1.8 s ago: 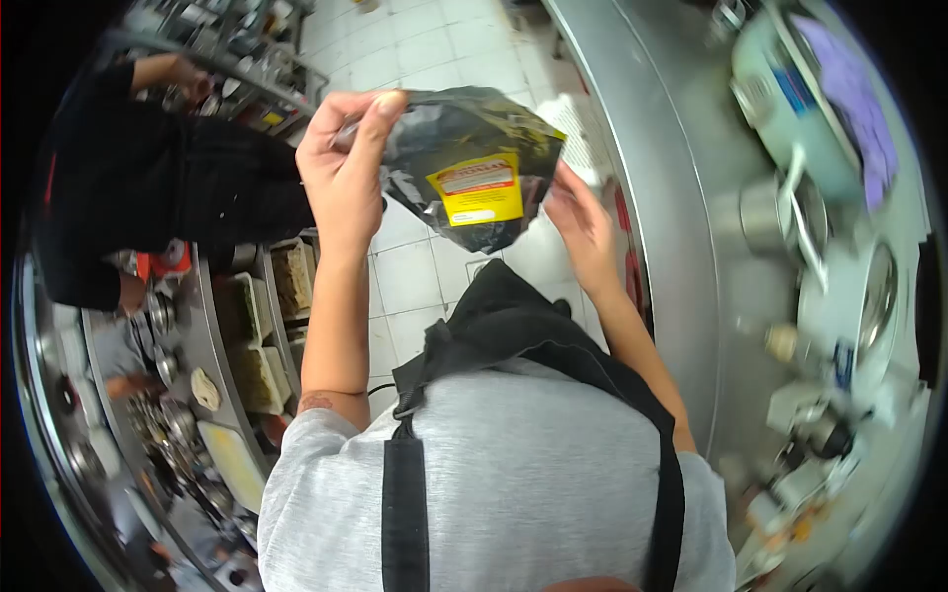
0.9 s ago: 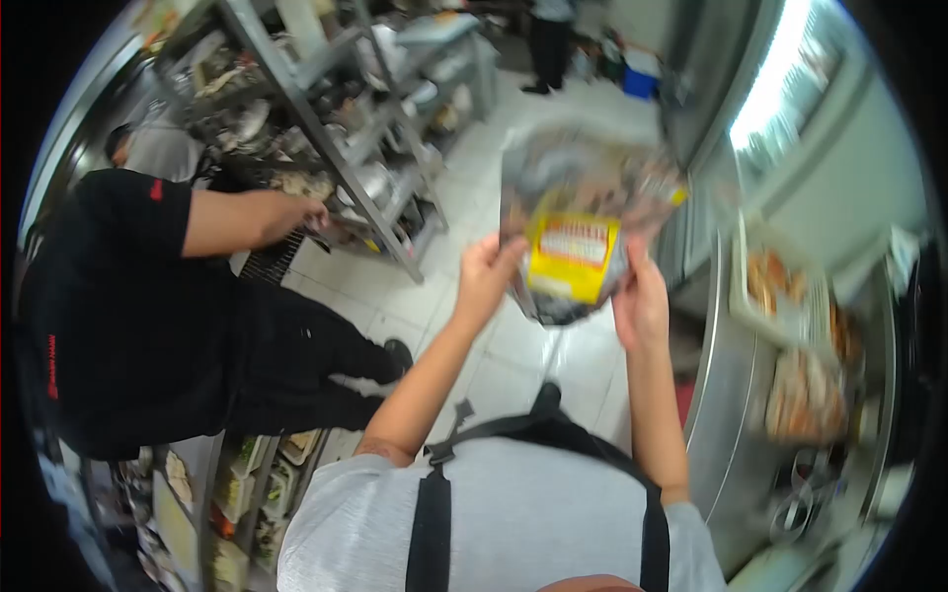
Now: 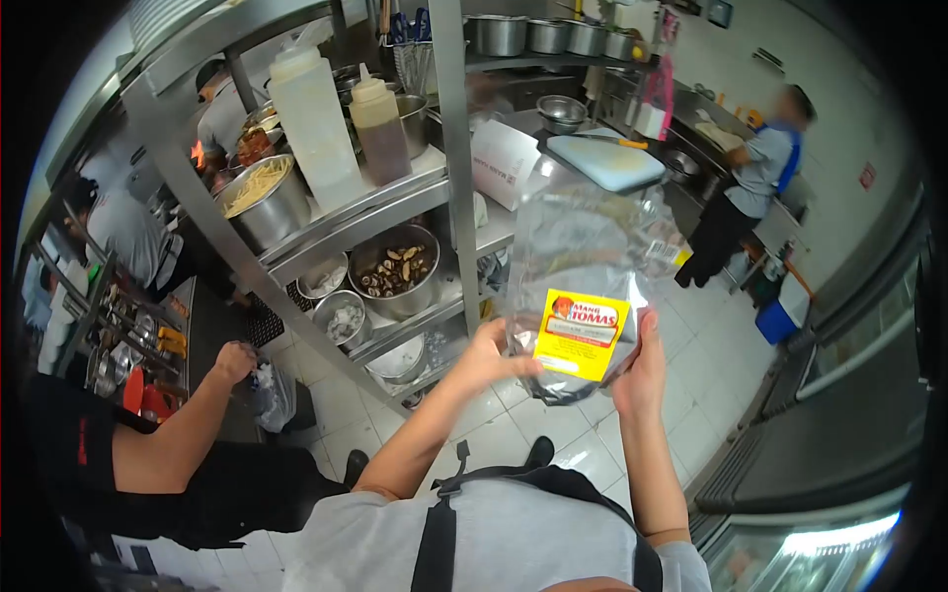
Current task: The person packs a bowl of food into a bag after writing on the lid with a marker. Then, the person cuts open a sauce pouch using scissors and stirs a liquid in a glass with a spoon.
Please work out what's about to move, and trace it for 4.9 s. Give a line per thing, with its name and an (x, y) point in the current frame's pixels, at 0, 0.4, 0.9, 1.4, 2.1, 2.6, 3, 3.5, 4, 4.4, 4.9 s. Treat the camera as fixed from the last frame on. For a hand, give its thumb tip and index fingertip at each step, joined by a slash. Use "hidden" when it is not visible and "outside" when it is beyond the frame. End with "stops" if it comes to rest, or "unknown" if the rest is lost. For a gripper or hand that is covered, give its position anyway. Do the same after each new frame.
silver sauce pouch with yellow label: (582, 303) (440, 263) (382, 312) (372, 293) (398, 292) (458, 221) (561, 142) (663, 128) (686, 123) (693, 115) (702, 117)
black-handled scissors: hidden hidden hidden hidden hidden hidden (664, 244) (711, 279) (734, 169) (714, 142) (723, 138)
left hand: (540, 361)/(539, 325) (478, 322)/(470, 294) (416, 299)/(395, 294) (388, 283)/(379, 243) (429, 263)/(427, 238) (479, 222)/(489, 194) (569, 158)/(579, 155) (659, 143)/(655, 145) (673, 127)/(672, 129) (676, 116)/(677, 120) (687, 117)/(687, 122)
right hand: (655, 316)/(627, 300) (535, 57)/(512, 59) (409, 19)/(394, 14) (418, 29)/(405, 24) (411, 33)/(396, 33) outside (679, 262)/(668, 253) (726, 293)/(716, 285) (731, 177)/(730, 170) (711, 148)/(711, 143) (719, 143)/(718, 138)

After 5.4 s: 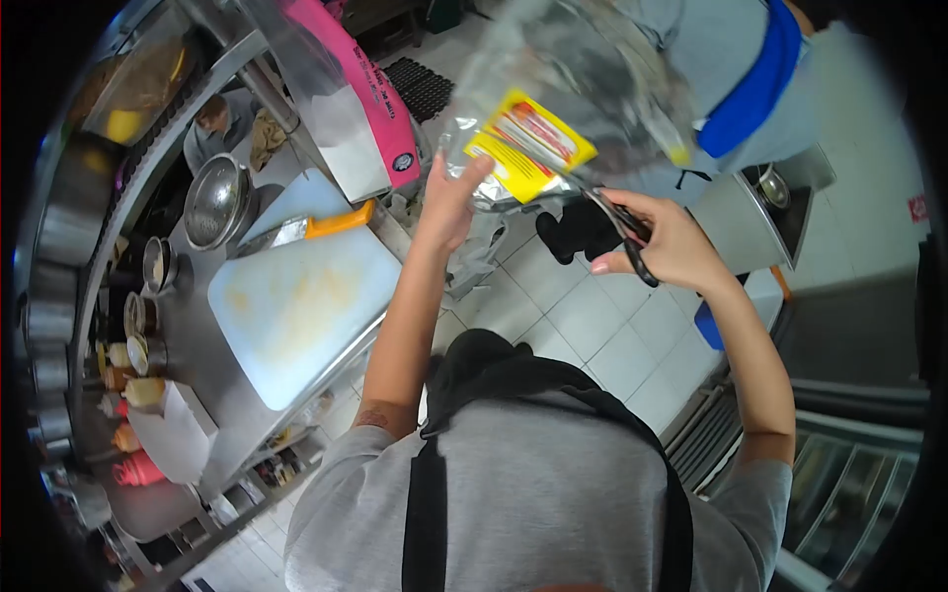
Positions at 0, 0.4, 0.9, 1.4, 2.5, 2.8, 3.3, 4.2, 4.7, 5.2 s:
silver sauce pouch with yellow label: (548, 126) (504, 84) (481, 43) (472, 53) (426, 58) (431, 60) (434, 73) (442, 47) (433, 52) (420, 63)
black-handled scissors: (610, 215) (564, 127) (511, 64) (498, 69) (490, 41) (486, 38) (534, 32) (473, 28) (457, 43) (440, 51)
left hand: (482, 157)/(471, 135) (465, 115)/(456, 105) (450, 76)/(438, 76) (449, 78)/(443, 82) (439, 77)/(424, 95) (447, 78)/(429, 97) (449, 89)/(435, 116) (454, 63)/(439, 83) (449, 65)/(434, 85) (437, 78)/(425, 94)
right hand: (597, 264)/(601, 203) (564, 165)/(560, 126) (507, 90)/(530, 79) (499, 91)/(513, 88) (510, 49)/(509, 45) (512, 45)/(509, 34) (554, 32)/(556, 34) (493, 34)/(494, 29) (480, 48)/(475, 49) (462, 53)/(458, 51)

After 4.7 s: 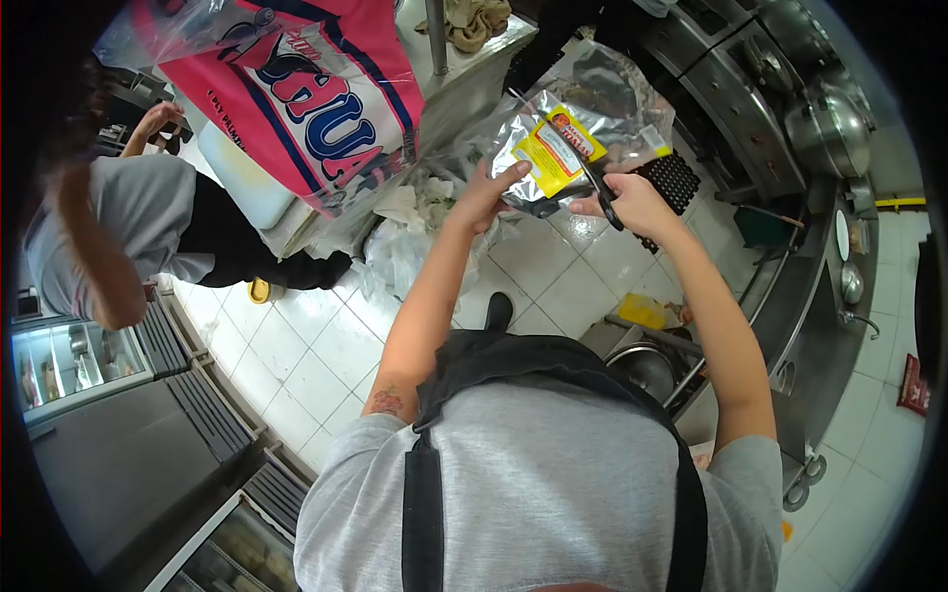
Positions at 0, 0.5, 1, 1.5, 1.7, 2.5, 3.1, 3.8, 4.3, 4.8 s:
silver sauce pouch with yellow label: (570, 141) (563, 129) (542, 141) (424, 269) (346, 341) (147, 478) (110, 415) (69, 287) (67, 218) (73, 165)
black-handled scissors: (590, 173) (574, 150) (558, 133) (543, 143) (520, 191) (265, 407) (103, 311) hidden hidden hidden
left hand: (531, 167)/(518, 156) (523, 156)/(516, 149) (511, 158)/(495, 154) (406, 265)/(429, 245) (323, 351)/(350, 314) (149, 489)/(137, 464) (107, 419)/(106, 410) (67, 291)/(69, 279) (66, 220)/(69, 211) (71, 169)/(75, 159)
right hand: (572, 211)/(597, 207) (567, 185)/(593, 181) (549, 162)/(577, 163) (564, 184)/(572, 130) (550, 223)/(552, 196) (277, 409)/(283, 407) (106, 312)/(112, 315) unknown

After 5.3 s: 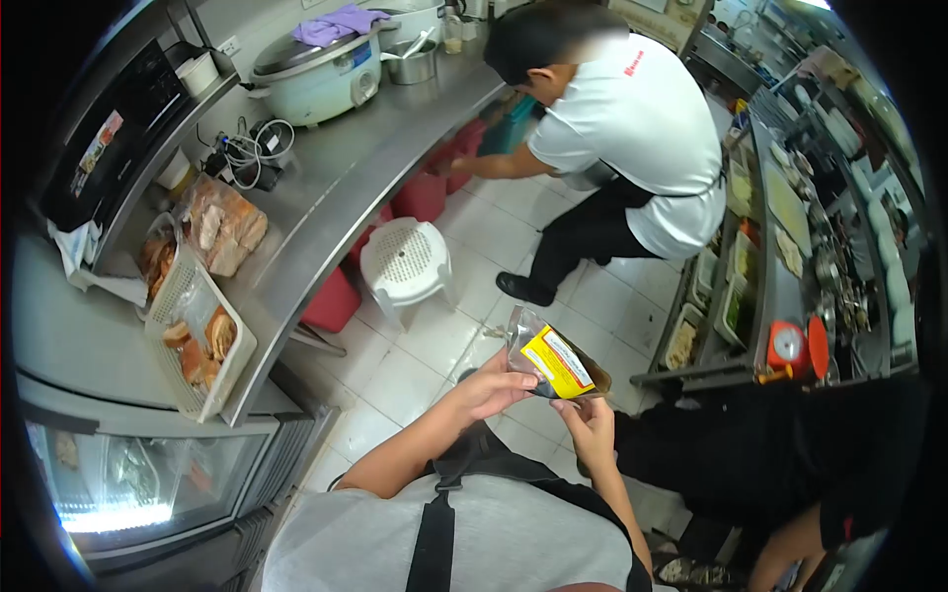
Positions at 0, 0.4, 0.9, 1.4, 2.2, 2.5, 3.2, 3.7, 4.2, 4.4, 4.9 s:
silver sauce pouch with yellow label: (557, 360) (487, 251) (513, 222) (495, 211) (563, 214) (703, 219) (733, 192) (695, 128) (656, 78) (647, 68) (599, 47)
left hand: (532, 381)/(544, 338) (481, 262)/(486, 218) (514, 242)/(510, 202) (500, 230)/(496, 204) (564, 238)/(569, 214) (695, 245)/(697, 226) (745, 168)/(737, 158) (709, 127)/(691, 117) (671, 79)/(651, 70) (661, 72)/(639, 58) (617, 50)/(599, 45)
right hand: (551, 411)/(567, 371) (527, 271)/(522, 247) (545, 245)/(539, 229) (544, 235)/(538, 220) (583, 397)/(585, 405) (655, 331)/(648, 337) (713, 240)/(710, 236) (700, 134)/(691, 128) (665, 69)/(654, 72) (655, 60)/(643, 64) (605, 34)/(596, 42)

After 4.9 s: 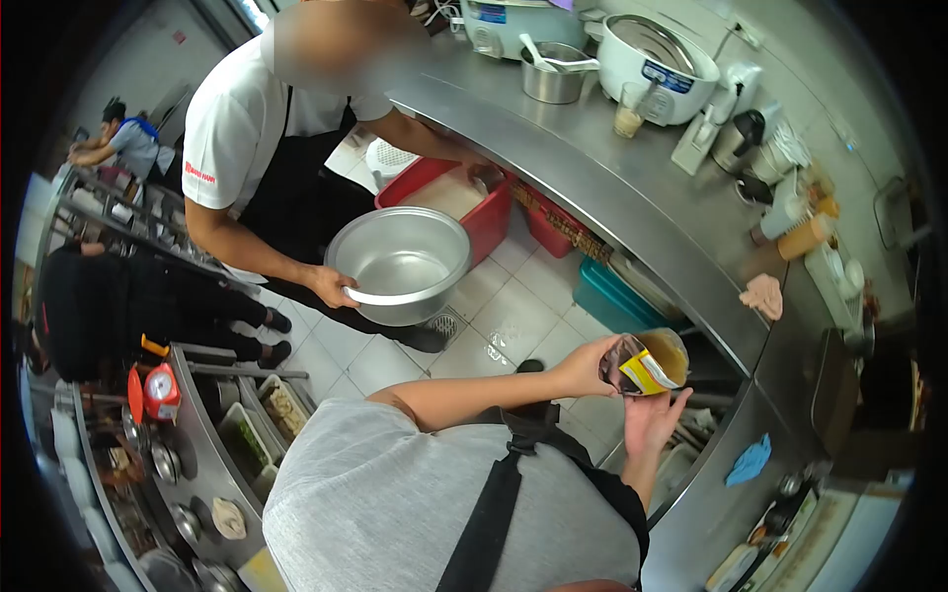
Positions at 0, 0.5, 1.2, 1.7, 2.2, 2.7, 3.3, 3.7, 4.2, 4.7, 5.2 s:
silver sauce pouch with yellow label: (646, 364) (684, 246) (726, 181) stops
purple cloth: outside outside outside outside outside outside outside outside outside (725, 89) (673, 84)
left hand: (617, 396)/(632, 345) (675, 257)/(679, 225) (653, 212)/(644, 232) (585, 408)/(578, 401) (588, 412)/(580, 407) (582, 401)/(573, 396) (589, 173)/(578, 180) outside outside outside (618, 20)/(618, 17)
right hand: (692, 390)/(663, 360) (739, 249)/(712, 240) (762, 272)/(770, 255) (762, 290)/(765, 284) (734, 279)/(730, 266) (711, 259)/(706, 252) (671, 224)/(673, 228) (638, 168)/(644, 151) (659, 165)/(658, 168) (742, 68)/(739, 72) (669, 69)/(684, 68)

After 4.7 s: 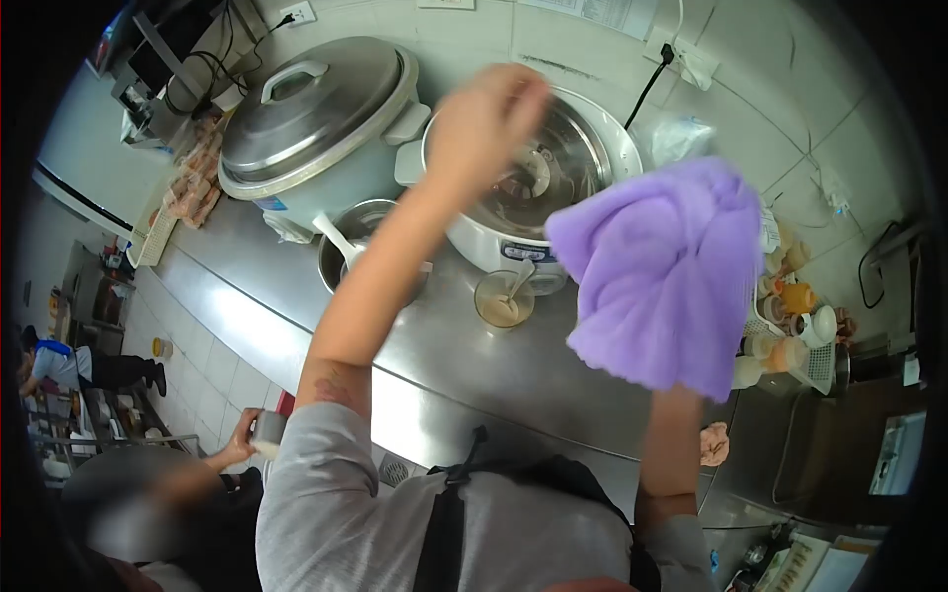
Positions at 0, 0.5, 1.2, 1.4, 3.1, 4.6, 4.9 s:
purple cloth: (664, 274) (556, 169) (548, 148) (476, 97) (269, 130) hidden hidden
round steel rice cooker lid: (536, 166) (514, 165) (517, 169) (520, 186) (503, 179) stops
left hand: (543, 92)/(536, 94) (451, 121)/(450, 114) (452, 117)/(449, 115) (441, 93)/(440, 93) unknown
right hand: (709, 252)/(695, 223) (556, 163)/(580, 145) (556, 145)/(561, 125) (504, 63)/(522, 53) unknown

